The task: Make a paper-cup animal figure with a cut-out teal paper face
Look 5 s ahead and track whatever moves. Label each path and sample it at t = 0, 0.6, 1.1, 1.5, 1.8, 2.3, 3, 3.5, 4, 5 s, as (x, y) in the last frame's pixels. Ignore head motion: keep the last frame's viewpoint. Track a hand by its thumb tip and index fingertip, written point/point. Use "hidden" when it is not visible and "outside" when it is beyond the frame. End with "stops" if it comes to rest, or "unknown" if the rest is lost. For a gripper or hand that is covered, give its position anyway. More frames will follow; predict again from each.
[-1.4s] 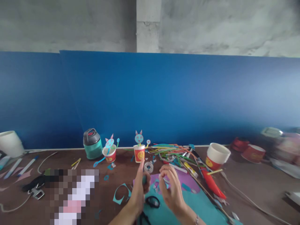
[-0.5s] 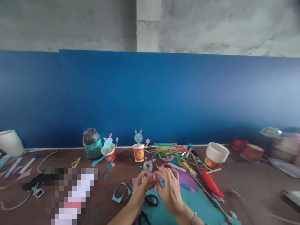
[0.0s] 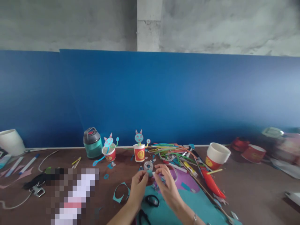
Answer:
left hand: (150, 172)/(151, 177) (150, 172)/(152, 177) (150, 172)/(151, 176) (151, 173)/(153, 179) (150, 173)/(152, 179) (152, 174)/(154, 180) (150, 174)/(153, 176) (151, 176)/(153, 178) (153, 174)/(153, 185) (150, 173)/(151, 182)
right hand: (156, 173)/(156, 178) (157, 175)/(159, 167) (153, 176)/(155, 180) (156, 177)/(155, 179) (156, 177)/(155, 179) (157, 178)/(156, 181) (155, 175)/(154, 179) (154, 176)/(156, 179) (154, 174)/(155, 179) (156, 174)/(154, 174)

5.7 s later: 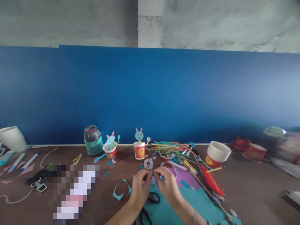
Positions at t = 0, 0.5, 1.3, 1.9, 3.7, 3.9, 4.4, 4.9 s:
small teal paper paw cut-out: (152, 172) (152, 172) (152, 172) (150, 171) (137, 138) (136, 139) (134, 140) (134, 141)
left hand: (152, 173)/(153, 180) (151, 173)/(153, 179) (151, 173)/(153, 179) (149, 171)/(149, 179) (127, 143)/(127, 143) (129, 141)/(129, 144) (134, 142)/(135, 142) (134, 142)/(135, 142)
right hand: (155, 172)/(152, 175) (155, 172)/(152, 176) (155, 172)/(153, 176) (154, 175)/(152, 176) (139, 137)/(137, 139) (137, 138)/(135, 139) (136, 138)/(133, 139) (135, 139)/(132, 140)

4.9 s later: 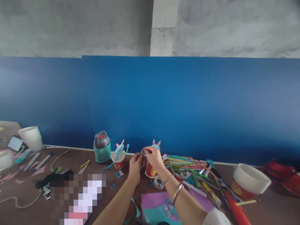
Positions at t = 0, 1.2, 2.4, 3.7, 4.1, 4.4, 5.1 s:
small teal paper paw cut-out: (143, 152) (143, 154) (144, 151) (144, 152) (136, 148) (138, 149) (138, 150)
red paper-cup animal with teal face and yellow-green arms: (150, 167) (150, 168) (150, 167) (148, 166) (143, 161) (142, 164) (144, 166)
left hand: (144, 154)/(144, 153) (145, 154)/(145, 157) (146, 156)/(145, 151) (146, 151)/(147, 151) (139, 150)/(140, 149) stops
right hand: (145, 150)/(142, 150) (156, 152)/(151, 149) (152, 165)/(149, 165) (152, 165)/(149, 165) (148, 158)/(145, 159) (146, 162)/(143, 162) (147, 163)/(143, 163)

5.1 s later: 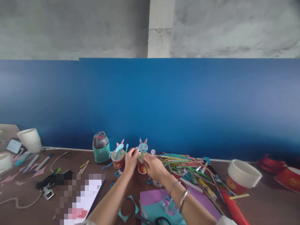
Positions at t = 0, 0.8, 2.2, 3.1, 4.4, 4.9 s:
right hand: (146, 162)/(141, 162) (145, 158)/(142, 160) (150, 151)/(149, 155) (150, 153)/(147, 152) (146, 160)/(142, 160) (146, 161)/(143, 161)

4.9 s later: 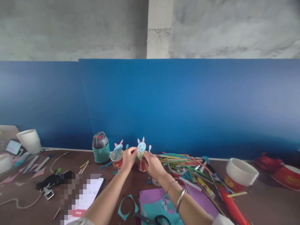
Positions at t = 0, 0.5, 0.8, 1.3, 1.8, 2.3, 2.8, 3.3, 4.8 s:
red paper-cup animal with teal face and yellow-green arms: (142, 162) (142, 162) (141, 163) (136, 159) (136, 157) stops
thin white tape ring: (180, 187) (180, 187) (180, 187) (180, 187) (180, 187) (180, 187) (180, 187) (181, 190) (182, 194)
left hand: (138, 149)/(140, 150) (138, 149)/(139, 150) (137, 149)/(137, 144) (131, 158)/(133, 153) (142, 172)/(149, 168) (142, 170)/(149, 169) (140, 165)/(147, 165) (172, 223)/(167, 195) (176, 212)/(163, 178)
right hand: (146, 160)/(142, 160) (146, 161)/(142, 161) (145, 161)/(142, 160) (137, 154)/(134, 155) (137, 160)/(135, 159) (136, 157)/(133, 156) (141, 162)/(137, 158) (179, 184)/(174, 185) (200, 172)/(198, 174)

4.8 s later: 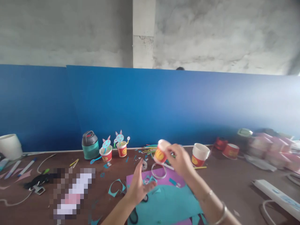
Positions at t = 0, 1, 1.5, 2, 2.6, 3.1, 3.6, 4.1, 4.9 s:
plain red paper cup: (161, 152) (127, 167) (132, 167) (132, 173) (132, 173) (132, 171) (134, 173) (134, 172) (135, 175)
black-handled scissors: (140, 204) (147, 183) (150, 176) (145, 185) (150, 184) (153, 182) (152, 183) (152, 184) hidden
left hand: (153, 182)/(144, 161) (131, 168)/(129, 165) (136, 171)/(133, 164) (132, 169)/(132, 162) (136, 171)/(133, 165) (137, 172)/(132, 164) (136, 174)/(133, 164) (135, 172)/(137, 173) (137, 176)/(142, 175)
right hand: (168, 150)/(167, 153) (152, 184)/(147, 169) (149, 175)/(148, 177) (147, 180)/(154, 161) (144, 182)/(141, 171) (145, 180)/(143, 187) (148, 183)/(142, 175) (148, 184)/(142, 175) unknown

